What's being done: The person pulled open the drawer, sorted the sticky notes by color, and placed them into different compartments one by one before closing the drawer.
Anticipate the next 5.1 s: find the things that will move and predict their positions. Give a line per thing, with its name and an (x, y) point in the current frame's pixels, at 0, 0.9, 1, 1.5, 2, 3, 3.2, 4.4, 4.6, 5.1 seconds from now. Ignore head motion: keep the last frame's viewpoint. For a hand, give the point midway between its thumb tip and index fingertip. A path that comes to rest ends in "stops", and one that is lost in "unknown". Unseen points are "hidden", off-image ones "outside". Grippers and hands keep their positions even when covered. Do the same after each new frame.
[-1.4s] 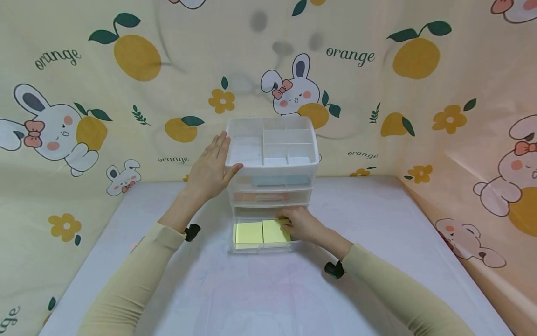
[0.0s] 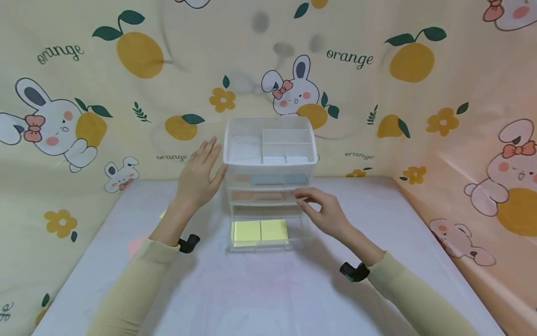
yellow sticky note pad: (164, 214) (164, 214) (164, 214) (164, 214) (175, 211) (180, 210) (182, 211) (222, 203) (236, 206) (269, 218)
left hand: (228, 155) (170, 187) (168, 192) (172, 209) (176, 214) (177, 209) (178, 205) (217, 198) (231, 201) (267, 210)
right hand: (300, 198) (317, 140) (317, 140) stops

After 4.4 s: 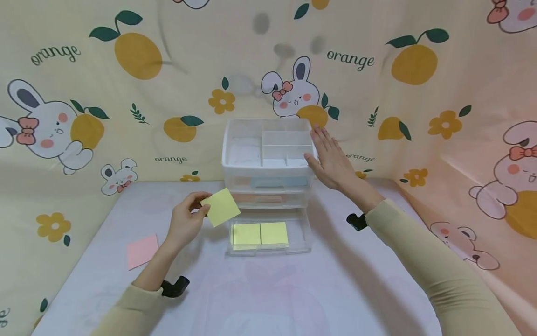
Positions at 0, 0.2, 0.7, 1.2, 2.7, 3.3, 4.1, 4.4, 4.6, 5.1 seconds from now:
yellow sticky note pad: (221, 207) (234, 210) (268, 222) (288, 228) (291, 233) (289, 226) stops
left hand: (216, 200) (230, 203) (266, 212) (289, 219) (288, 225) (287, 227) (286, 253) (282, 253) (281, 251) (278, 240)

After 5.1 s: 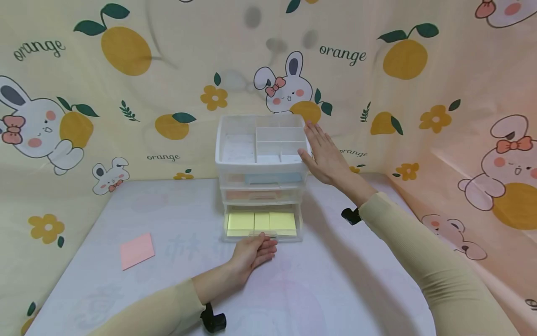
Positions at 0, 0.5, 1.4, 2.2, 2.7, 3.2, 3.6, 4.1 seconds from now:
clear plastic drawer with yellow notes: (263, 225) (262, 214) (262, 208) (265, 202) stops
clear plastic drawer with pink notes: (262, 196) (262, 196) (262, 196) (262, 195) (261, 195) (262, 199) (263, 204) (265, 213)
left hand: (273, 236) (273, 217) (271, 211) (267, 199) (267, 199) (267, 204) (268, 212) (268, 226)

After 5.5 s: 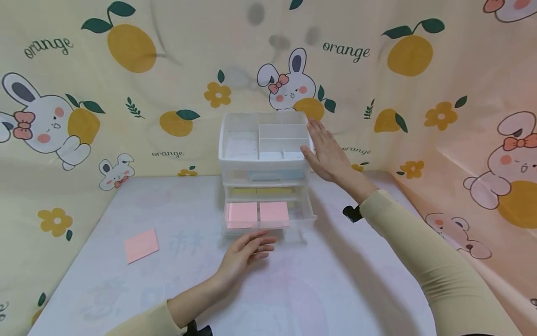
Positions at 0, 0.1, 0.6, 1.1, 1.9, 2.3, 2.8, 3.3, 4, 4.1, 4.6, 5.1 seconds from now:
pink sticky note pad: (142, 245) (142, 245) (142, 245) (142, 245) (142, 245) (142, 244) (142, 244) (143, 243) (155, 230) (160, 225) (178, 203) (198, 188)
left hand: (270, 234) (268, 235) (240, 223) (177, 200) (145, 233) (149, 240) (149, 239) (148, 233) (156, 217) (159, 213) (173, 191) (195, 178)

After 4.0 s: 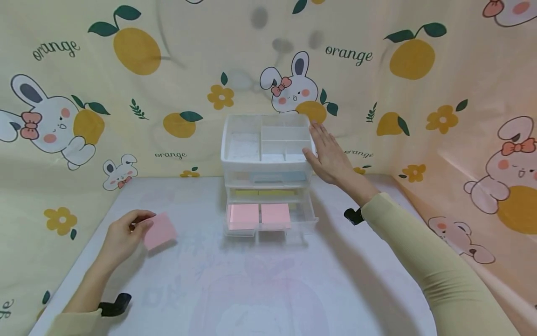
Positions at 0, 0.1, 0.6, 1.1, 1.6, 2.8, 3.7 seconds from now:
pink sticky note pad: (159, 231) (163, 226) (182, 203) (202, 189) (239, 190) (295, 212) (290, 212)
left hand: (158, 218) (161, 214) (176, 192) (198, 179) (239, 180) (301, 205) (297, 207)

